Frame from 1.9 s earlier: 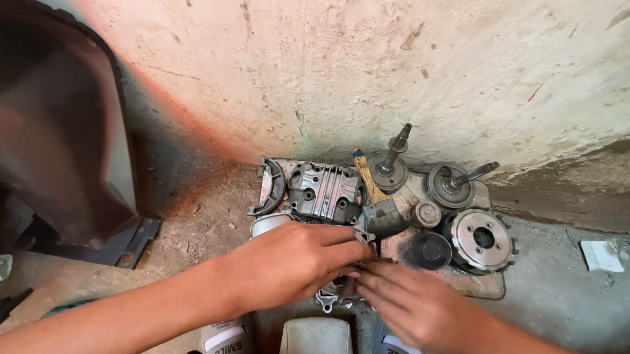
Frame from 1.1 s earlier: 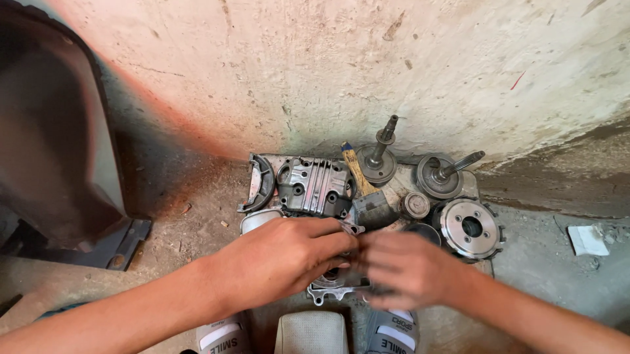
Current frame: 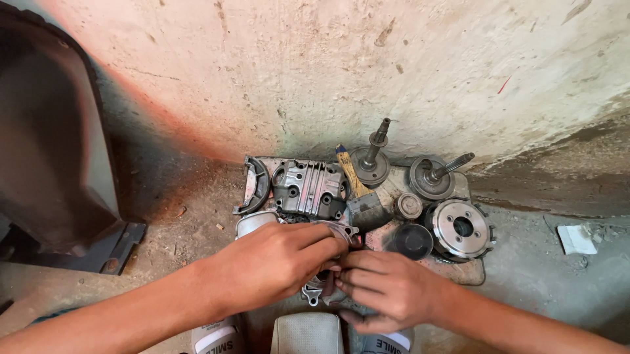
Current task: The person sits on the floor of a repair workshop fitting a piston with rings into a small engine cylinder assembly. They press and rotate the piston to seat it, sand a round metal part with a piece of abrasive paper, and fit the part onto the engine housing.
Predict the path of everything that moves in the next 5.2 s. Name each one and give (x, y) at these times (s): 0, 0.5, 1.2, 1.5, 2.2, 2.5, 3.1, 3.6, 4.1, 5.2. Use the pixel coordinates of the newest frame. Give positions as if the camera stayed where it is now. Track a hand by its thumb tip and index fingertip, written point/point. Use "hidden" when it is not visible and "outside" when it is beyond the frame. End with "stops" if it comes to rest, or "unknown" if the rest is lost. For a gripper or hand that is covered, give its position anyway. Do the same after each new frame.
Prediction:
piece of dark abrasive paper: (333, 282) (348, 264) (338, 281) (341, 272) (350, 259) (346, 262) (341, 272) (340, 273) (351, 257) (352, 263)
left hand: (325, 272)/(334, 254) (325, 264)/(340, 241) (328, 269)/(345, 253) (327, 275)/(343, 252) (331, 267)/(343, 252) (331, 268)/(340, 254) (332, 275)/(336, 257) (328, 269)/(345, 250) stops
right hand: (345, 308)/(341, 284) (354, 279)/(344, 260) (352, 297)/(346, 280) (352, 293)/(346, 271) (355, 277)/(352, 254) (353, 271)/(353, 259) (342, 305)/(344, 282) (353, 288)/(354, 274) (361, 274)/(357, 253) (360, 273)/(363, 263)

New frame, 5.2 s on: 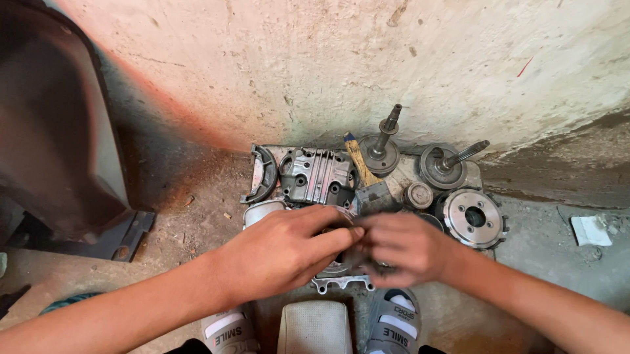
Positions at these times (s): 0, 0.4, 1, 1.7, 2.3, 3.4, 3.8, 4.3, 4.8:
piece of dark abrasive paper: (358, 253) (356, 254) (351, 257) (361, 243) (342, 268) (351, 261) (345, 260) (347, 264) (368, 215)
left hand: (340, 255)/(351, 240) (339, 256)/(348, 242) (337, 257)/(354, 239) (339, 255)/(353, 239) (332, 260)/(351, 242) (337, 255)/(345, 242) (336, 255)/(343, 242) (337, 255)/(346, 240) (352, 268)/(357, 186)
right hand: (367, 262)/(371, 252) (367, 261)/(367, 250) (360, 268)/(354, 254) (365, 247)/(365, 240) (354, 285)/(354, 272) (357, 274)/(362, 267) (350, 270)/(356, 266) (352, 284)/(357, 264) (383, 234)/(375, 219)

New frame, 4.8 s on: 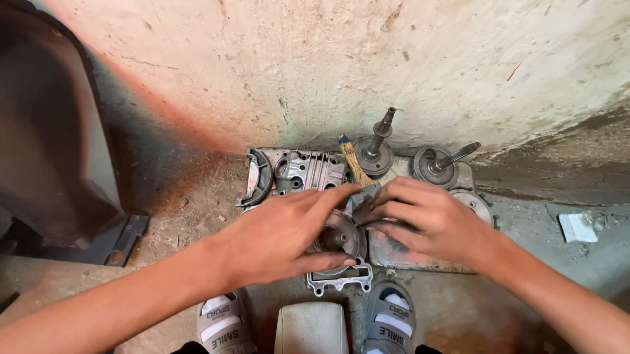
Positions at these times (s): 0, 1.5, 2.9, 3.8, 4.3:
piece of dark abrasive paper: (364, 213) (369, 240) (378, 243) (374, 236) (382, 231)
left hand: (348, 267)/(353, 185) (313, 283)/(317, 203) (318, 283)/(326, 205) (318, 284)/(321, 205) (312, 287)/(329, 211)
right hand: (379, 233)/(371, 218) (359, 229)/(363, 232) (367, 226)/(372, 232) (363, 224)/(368, 231) (368, 236)/(369, 234)

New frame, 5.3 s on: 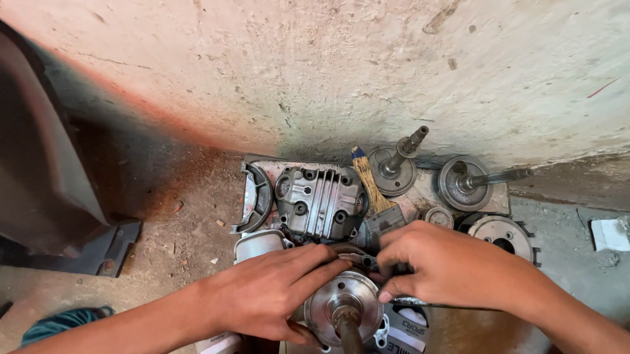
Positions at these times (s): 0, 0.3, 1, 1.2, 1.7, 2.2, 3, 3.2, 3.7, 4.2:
round metal crankshaft half with shaft: (344, 311) (342, 307) (341, 298) (343, 297) (353, 327) (352, 326) (352, 321) (352, 318) (356, 311) (350, 301)
piece of dark abrasive paper: (387, 277) (384, 274) (385, 277) (387, 276) (393, 288) (392, 289) (372, 298) (370, 301) (368, 300) (375, 291)
left hand: (308, 347)/(348, 261) (304, 348)/(343, 258) (306, 340)/(344, 246) outside/(360, 260) (349, 335)/(385, 293) (346, 326)/(383, 304) (340, 311)/(377, 288) (352, 319)/(376, 292) (329, 315)/(376, 288) (335, 330)/(370, 302)
right hand: (383, 301)/(383, 283) (380, 300)/(380, 284) (383, 305)/(381, 291) (386, 297)/(378, 282) (398, 308)/(386, 287) (387, 312)/(372, 293) (388, 324)/(371, 315) (390, 327)/(373, 316) (388, 334)/(371, 318) (380, 351)/(364, 330)

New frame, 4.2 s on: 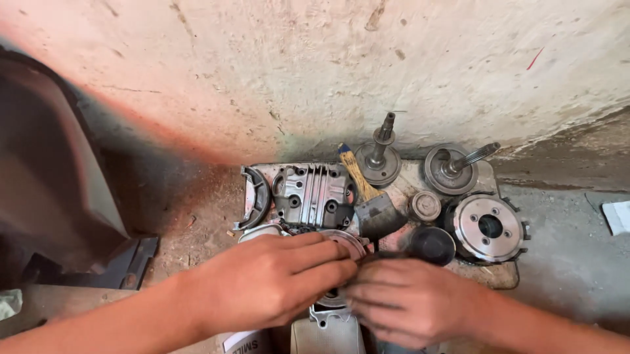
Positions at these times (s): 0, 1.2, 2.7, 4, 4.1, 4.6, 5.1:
piece of dark abrasive paper: (364, 267) (365, 277) (360, 265) (369, 263) (373, 257) (372, 263) (365, 263)
left hand: (320, 293)/(350, 265) (318, 309)/(351, 277) (301, 323)/(325, 239) (306, 302)/(313, 248) (307, 307)/(312, 249) (315, 291)/(322, 237) (328, 290)/(334, 236)
right hand: (371, 324)/(354, 303) (373, 316)/(368, 300) (375, 308)/(360, 289) (369, 297)/(366, 277) (363, 298)/(366, 278) (361, 300)/(364, 284) (358, 292)/(359, 277)

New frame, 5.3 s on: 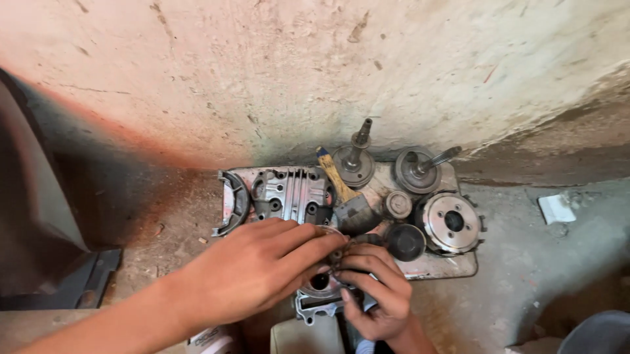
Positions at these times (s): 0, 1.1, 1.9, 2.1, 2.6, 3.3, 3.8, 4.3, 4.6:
round metal crankshaft half with shaft: (323, 262) (324, 277) (325, 264) (319, 248) (326, 257) (332, 256) (326, 254) (325, 261) (330, 256)
left hand: (316, 277)/(335, 239) (334, 285)/(338, 260) (333, 272)/(331, 255) (330, 271)/(336, 246) (333, 277)/(337, 253) (331, 274)/(343, 243) (337, 276)/(336, 253) (337, 276)/(333, 256) (334, 279)/(339, 251)
right hand: (344, 285)/(342, 272) (345, 303)/(338, 286) (349, 287)/(346, 269) (336, 322)/(332, 296) (342, 304)/(335, 290) (347, 300)/(341, 281) (340, 319)/(335, 301) (344, 303)/(337, 283) (342, 322)/(335, 298)

